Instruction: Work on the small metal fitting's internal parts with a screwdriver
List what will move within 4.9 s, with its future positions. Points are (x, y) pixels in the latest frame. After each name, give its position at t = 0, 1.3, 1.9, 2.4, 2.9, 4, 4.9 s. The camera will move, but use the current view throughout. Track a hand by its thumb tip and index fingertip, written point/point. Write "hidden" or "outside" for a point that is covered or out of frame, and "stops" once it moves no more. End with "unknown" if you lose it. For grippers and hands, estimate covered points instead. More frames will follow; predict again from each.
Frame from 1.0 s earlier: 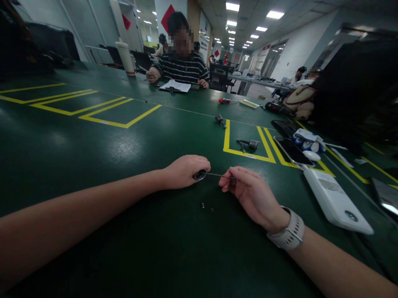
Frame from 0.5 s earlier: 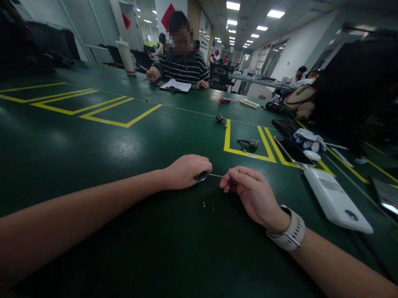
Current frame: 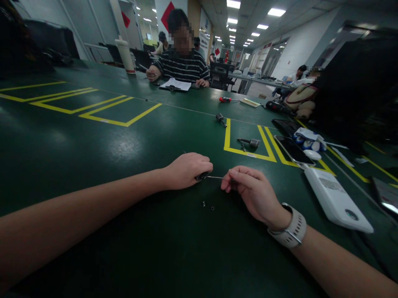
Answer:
cylindrical metal fitting: (201, 175) (202, 166) (201, 163) (163, 182) (182, 205) (219, 224) (218, 223)
purple-handled screwdriver: (228, 180) (243, 170) (241, 175) (206, 275) (304, 262) outside outside
small metal ring: hidden (214, 209) (214, 209) (214, 209) (214, 209) (214, 209) (235, 259)
left hand: (204, 173)/(204, 177) (214, 180)/(205, 166) (215, 171)/(204, 163) (193, 186)/(178, 176) (205, 204)/(202, 193) (220, 237)/(225, 211) (222, 236)/(223, 212)
right hand: (230, 171)/(227, 180) (234, 169)/(231, 166) (231, 176)/(228, 172) (208, 291)/(185, 289) (292, 252)/(281, 264) outside (277, 283)/outside

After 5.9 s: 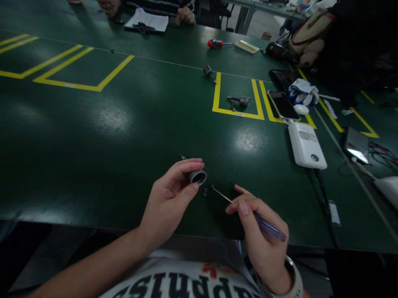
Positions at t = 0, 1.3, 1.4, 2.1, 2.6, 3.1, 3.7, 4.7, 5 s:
cylindrical metal fitting: (197, 176) (199, 180) (199, 181) (198, 186) (191, 184) (193, 175) (188, 175) (200, 192) (196, 179)
purple-handled screwdriver: (248, 214) (245, 246) (236, 248) (223, 253) (250, 236) (239, 216) (233, 234) (238, 260) (255, 234)
small metal ring: (206, 190) (206, 190) (206, 190) (206, 190) (206, 190) (206, 190) (214, 191) hidden hidden
small metal ring: (213, 187) (218, 190) (205, 192) hidden hidden hidden hidden hidden hidden
left hand: (200, 184)/(201, 167) (202, 187)/(204, 172) (202, 188)/(204, 172) (200, 190)/(206, 181) (198, 184)/(197, 174) (198, 185)/(192, 163) (191, 181)/(190, 161) (204, 190)/(210, 183) (201, 185)/(198, 167)
right hand: (239, 206)/(232, 216) (242, 246)/(227, 243) (236, 249)/(220, 247) (217, 240)/(203, 243) (241, 225)/(226, 235) (230, 205)/(224, 223) (228, 224)/(219, 235) (230, 246)/(214, 253) (246, 221)/(234, 235)

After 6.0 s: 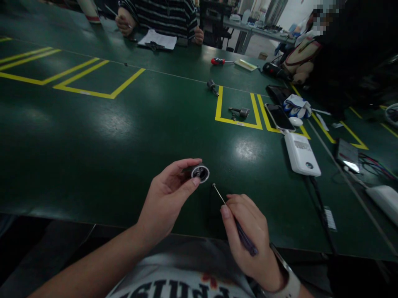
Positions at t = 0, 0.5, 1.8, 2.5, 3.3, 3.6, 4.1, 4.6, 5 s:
cylindrical metal fitting: (200, 174) (206, 180) (192, 149) (189, 138) (190, 141) (193, 144) (192, 148) (188, 145) (187, 144)
purple-handled screwdriver: (235, 219) (240, 230) (250, 199) (218, 156) (214, 154) (215, 158) (221, 151) (217, 146) (217, 150)
left hand: (202, 179)/(201, 163) (205, 184)/(210, 170) (199, 162)/(201, 140) (196, 145)/(194, 134) (196, 147)/(196, 138) (197, 149)/(196, 141) (200, 154)/(196, 148) (197, 146)/(192, 146) (195, 146)/(190, 146)
right hand: (229, 215)/(223, 225) (233, 223)/(219, 229) (238, 195)/(230, 199) (215, 165)/(206, 156) (210, 162)/(202, 154) (211, 162)/(204, 157) (214, 146)/(207, 155) (216, 141)/(208, 146) (214, 144)/(205, 150)

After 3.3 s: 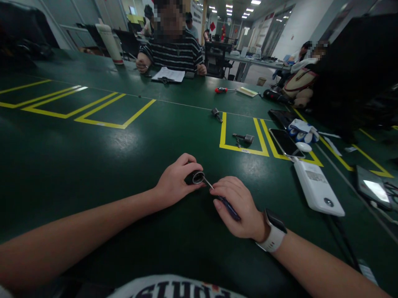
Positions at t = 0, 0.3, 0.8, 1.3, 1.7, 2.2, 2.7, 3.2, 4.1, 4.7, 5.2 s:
cylindrical metal fitting: (196, 177) (198, 181) (198, 185) (194, 181) (193, 181) (192, 182) (192, 180) (193, 181) (196, 168) stops
purple-handled screwdriver: (221, 198) (223, 203) (229, 195) (225, 189) (225, 194) (224, 199) (224, 198) (222, 196) (218, 186) (218, 185) (219, 181)
left hand: (202, 184)/(202, 173) (203, 187)/(202, 176) (206, 191)/(202, 184) (203, 183)/(198, 183) (201, 183)/(196, 183) (201, 182)/(195, 183) (201, 182)/(196, 183) (201, 182)/(196, 184) (205, 170)/(199, 170) stops
right hand: (217, 207)/(209, 198) (219, 207)/(211, 202) (222, 190)/(214, 200) (224, 183)/(215, 189) (221, 188)/(212, 194) (219, 193)/(208, 199) (221, 192)/(211, 198) (222, 189)/(212, 194) (221, 181)/(213, 184) (222, 179)/(215, 182) (225, 175)/(217, 177)

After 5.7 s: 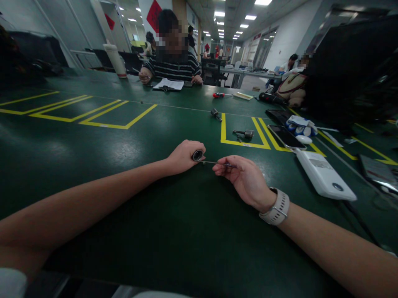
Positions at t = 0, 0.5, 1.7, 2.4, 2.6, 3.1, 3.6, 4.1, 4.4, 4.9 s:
right hand: (228, 158)/(221, 160) (217, 165)/(208, 165) (220, 165)/(212, 169) (219, 166)/(211, 168) (222, 163)/(213, 165) (219, 166)/(209, 166) (224, 159)/(215, 163) stops

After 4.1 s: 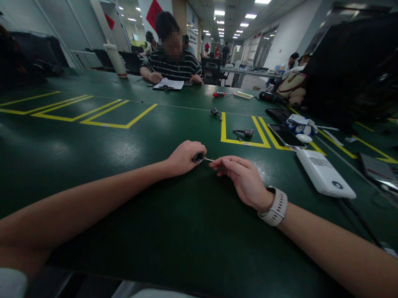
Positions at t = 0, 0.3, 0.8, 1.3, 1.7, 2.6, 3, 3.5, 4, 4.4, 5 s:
purple-handled screwdriver: (222, 164) (221, 164) (220, 163) (221, 164) (222, 165) (223, 166) (221, 165) (222, 165) (223, 174) (223, 163) (223, 163)
right hand: (223, 159)/(215, 162) (224, 160)/(215, 162) (223, 159)/(214, 162) (222, 161)/(213, 164) (222, 161)/(214, 164) (221, 162)/(212, 165) (221, 163)/(210, 163) (224, 160)/(216, 164) (216, 172)/(208, 176) (227, 158)/(219, 163) (226, 157)/(219, 162)

